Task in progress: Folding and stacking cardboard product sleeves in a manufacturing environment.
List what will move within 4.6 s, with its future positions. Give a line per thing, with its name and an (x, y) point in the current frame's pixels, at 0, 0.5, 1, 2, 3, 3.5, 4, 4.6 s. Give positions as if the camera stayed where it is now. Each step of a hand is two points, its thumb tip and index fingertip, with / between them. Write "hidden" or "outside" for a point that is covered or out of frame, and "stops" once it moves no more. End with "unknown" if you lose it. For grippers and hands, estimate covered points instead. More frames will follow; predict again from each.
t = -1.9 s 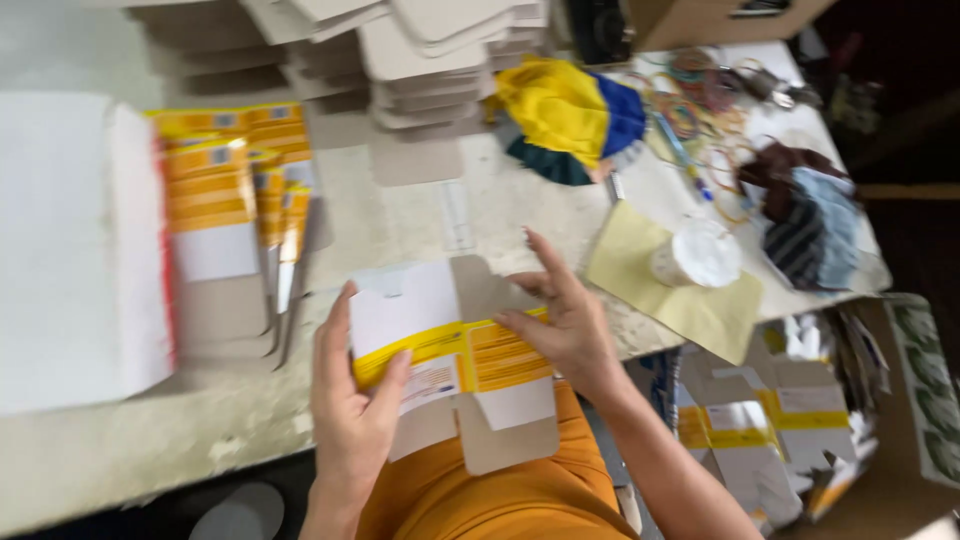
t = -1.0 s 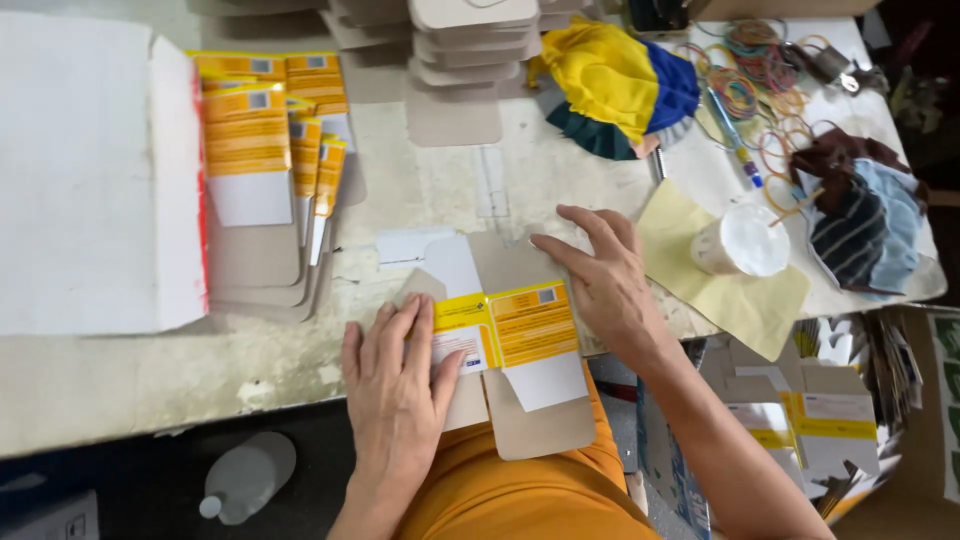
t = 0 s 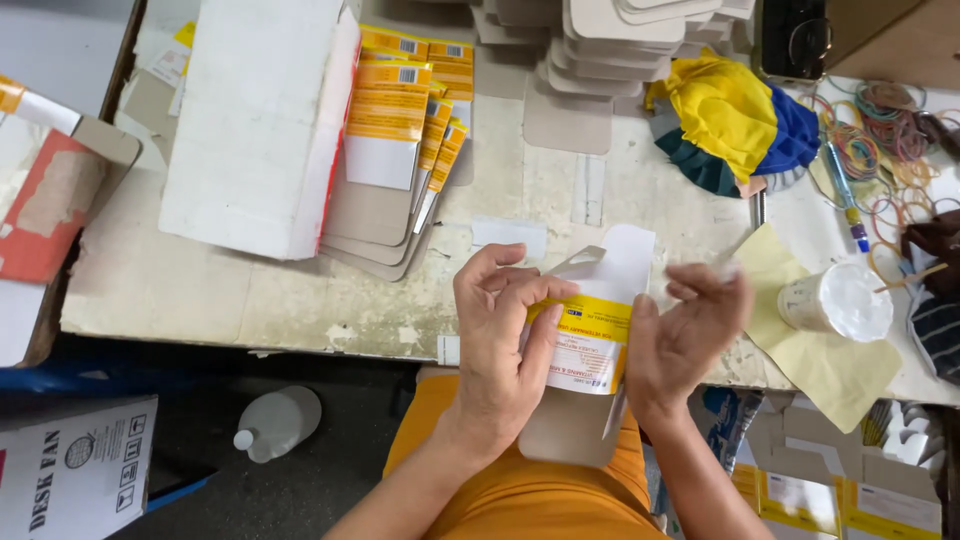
white box with red edge: (258, 123) (258, 123) (258, 123) (255, 91) (255, 101) stops
yellow and white cardboard sleeve: (582, 337) (597, 368) (519, 293) (401, 151) stops
yellow and white cardboard sleeve: hidden hidden hidden outside (549, 323) (552, 330) (557, 330) (559, 322)
left hand: (555, 310)/(564, 292) (548, 327)/(556, 321) (468, 242)/(448, 204) (339, 156)/(280, 90) (515, 261)/(513, 302) (511, 297)/(484, 213) (545, 344)/(508, 272) (534, 342)/(497, 292)
right hand: (647, 300)/(728, 259) (694, 297)/(733, 250) (566, 220)/(596, 129) outside (627, 255)/(650, 206) (613, 298)/(675, 210) (667, 282)/(629, 253) (592, 280)/(554, 249)

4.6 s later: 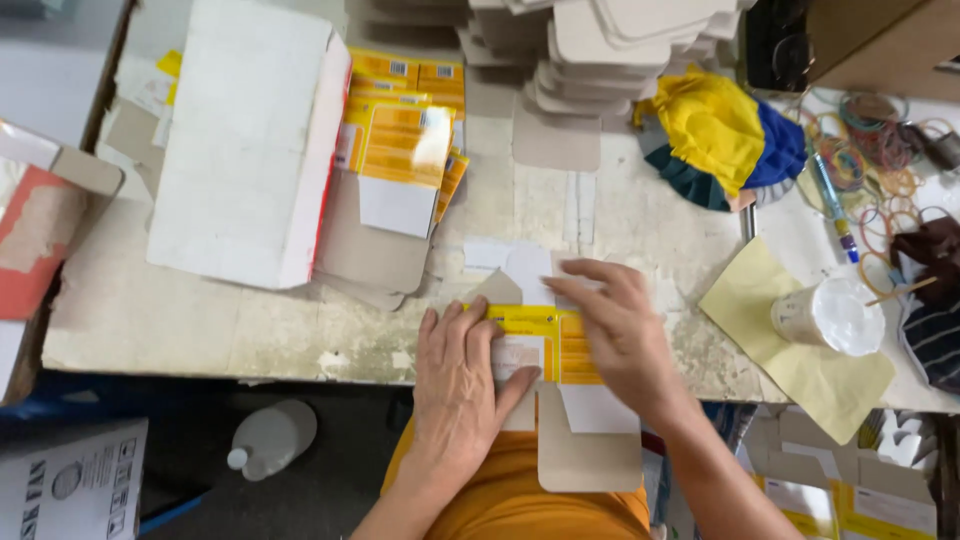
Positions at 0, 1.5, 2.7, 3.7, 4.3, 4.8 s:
white box with red edge: (247, 144) (247, 144) (236, 134) (293, 178) stops
yellow and white cardboard sleeve: (555, 353) (547, 400) (382, 191) stops
yellow and white cardboard sleeve: hidden hidden hidden (581, 371) (561, 357) (562, 355)
left hand: (531, 376)/(493, 327) (503, 356)/(482, 342) (319, 204)/(234, 129) (546, 323)/(548, 345) (511, 330)/(480, 253) (505, 333)/(505, 285)
right hand: (587, 313)/(549, 283) (595, 335)/(596, 284) unknown

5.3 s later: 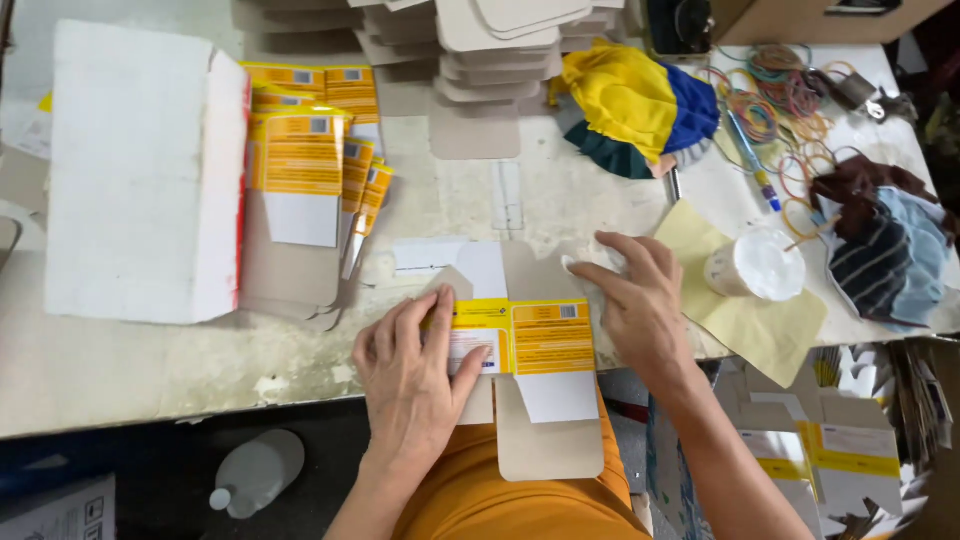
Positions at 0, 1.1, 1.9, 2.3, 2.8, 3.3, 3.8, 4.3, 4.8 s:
white box with red edge: (146, 172) (146, 172) (146, 172) (154, 163) (178, 160) (166, 159) (151, 171) stops
yellow and white cardboard sleeve: (513, 348) (503, 370) (496, 385) (396, 241) (294, 194) stops
yellow and white cardboard sleeve: outside outside outside outside outside outside (510, 307) (507, 336) (506, 340)
left hand: (486, 357)/(447, 295) (458, 351)/(459, 311) (438, 345)/(414, 348) (255, 239)/(90, 159) (209, 228)/(100, 131) (244, 220)/(152, 168) (464, 274)/(477, 269) (458, 314)/(458, 296) (455, 320)/(417, 254)
right hand: (606, 289)/(576, 267) (553, 313)/(580, 259) (528, 305)/(539, 233) (417, 162)/(422, 32) (290, 105)/(273, 1) outside (617, 311)/(632, 242) (535, 300)/(581, 216) (556, 298)/(613, 212)

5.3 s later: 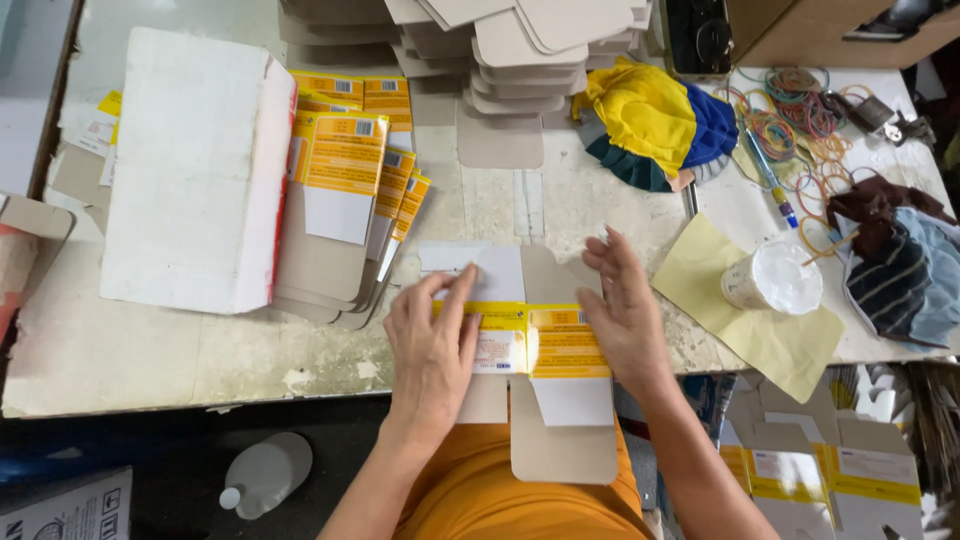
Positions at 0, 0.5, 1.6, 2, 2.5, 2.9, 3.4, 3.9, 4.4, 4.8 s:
white box with red edge: (197, 171) (197, 171) (197, 171) (197, 171) (197, 171) (208, 150) (245, 161) (214, 183) stops
yellow and white cardboard sleeve: (528, 348) (523, 347) (537, 350) (548, 383) (489, 372) (393, 187) (338, 187) stops
yellow and white cardboard sleeve: outside outside outside outside outside outside outside (550, 29) (534, 343) (510, 337)
left hand: (475, 320)/(470, 269) (504, 349)/(471, 292) (499, 338)/(502, 307) (479, 355)/(488, 347) (422, 332)/(402, 319) (250, 228)/(105, 134) (285, 233)/(203, 152) (358, 280)/(328, 217) (489, 293)/(503, 321) (453, 314)/(454, 295)
right hand: (583, 294)/(611, 230) (618, 282)/(583, 272) (574, 311)/(634, 250) (631, 301)/(674, 250) (510, 318)/(512, 215) (381, 108)/outside (380, 39)/outside (600, 75)/outside (629, 312)/(647, 248) (540, 303)/(590, 226)

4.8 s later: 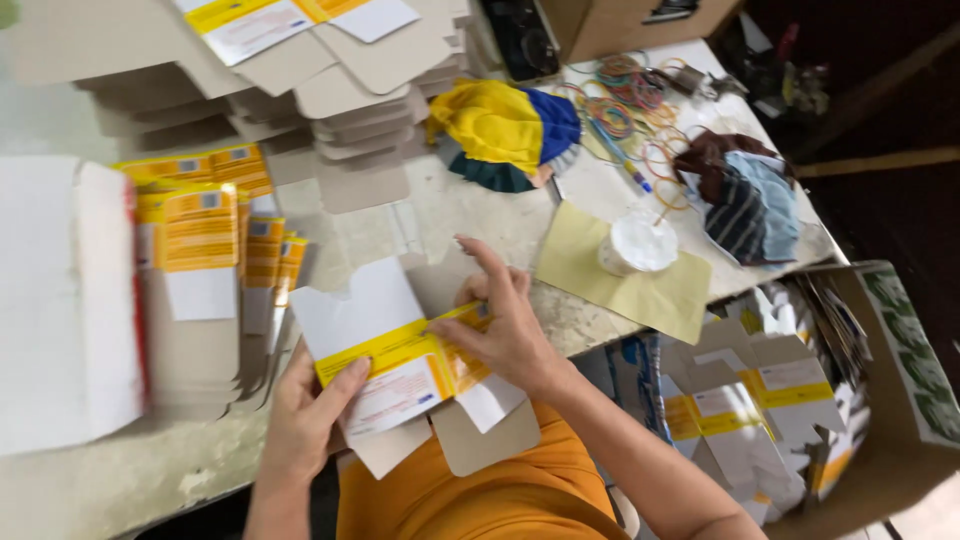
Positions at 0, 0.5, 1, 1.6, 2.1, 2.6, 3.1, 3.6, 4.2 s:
white box with red edge: (66, 303) (66, 303) (66, 303) (66, 303) (66, 303) (66, 303) (66, 303) (53, 254) (77, 238)
yellow and white cardboard sleeve: (420, 368) (440, 354) (436, 364) (428, 365) (417, 375) (423, 394) (418, 403) (243, 267) (179, 249)
left hand: (359, 362)/(358, 342) (377, 356)/(326, 298) (411, 377)/(368, 332) (415, 379)/(361, 337) (376, 381)/(343, 362) (359, 383)/(361, 365) (339, 386)/(333, 384) (118, 320)/outside (122, 320)/outside
right hand: (440, 326)/(464, 243) (489, 309)/(496, 232) (623, 262)/(604, 230) (456, 299)/(425, 292) (445, 336)/(445, 277) (478, 334)/(480, 277) (446, 319)/(434, 274) (244, 185)/(224, 77) (165, 156)/(100, 62)

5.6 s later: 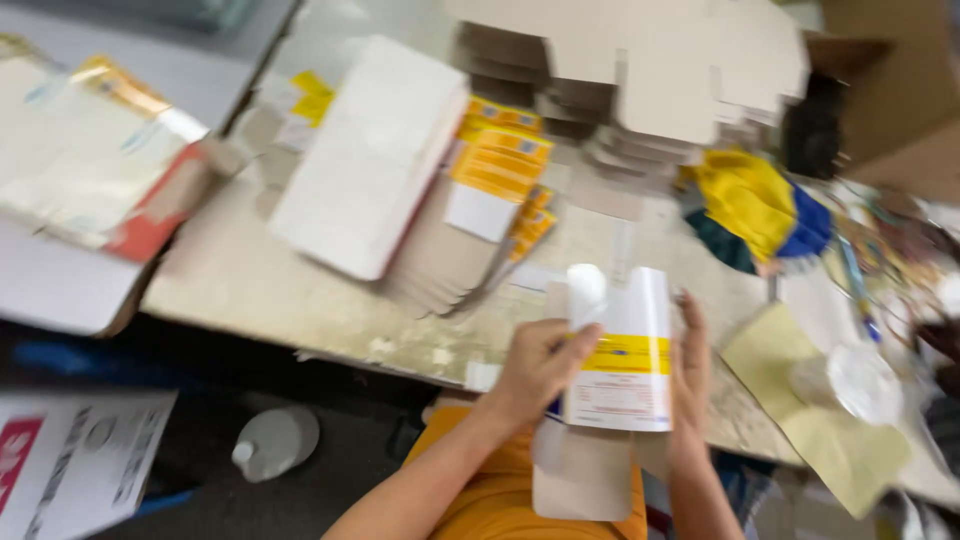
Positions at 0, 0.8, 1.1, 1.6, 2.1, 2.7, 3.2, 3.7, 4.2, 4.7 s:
white box with red edge: (369, 158) (369, 158) (369, 158) (369, 158) (369, 158) (369, 158) (369, 158) (369, 158) (378, 138) (308, 102)
yellow and white cardboard sleeve: (612, 375) (595, 374) (603, 373) (596, 374) (603, 367) (610, 375) (607, 400) (575, 389) (473, 171) (467, 196)
left hand: (592, 334)/(585, 361) (558, 345)/(557, 297) (578, 368)/(560, 300) (572, 370)/(552, 308) (568, 361)/(550, 328) (568, 343)/(584, 322) (573, 361)/(567, 353) (552, 343)/(537, 322) (410, 207)/(335, 100) (287, 100)/(231, 57)
right hand: (671, 338)/(694, 299) (658, 338)/(707, 286) (679, 332)/(712, 290) (699, 343)/(662, 317) (647, 323)/(613, 296) (636, 349)/(696, 295) (698, 352)/(737, 323) (610, 331)/(623, 272) (484, 120)/(535, 45) (444, 193)/(453, 64)

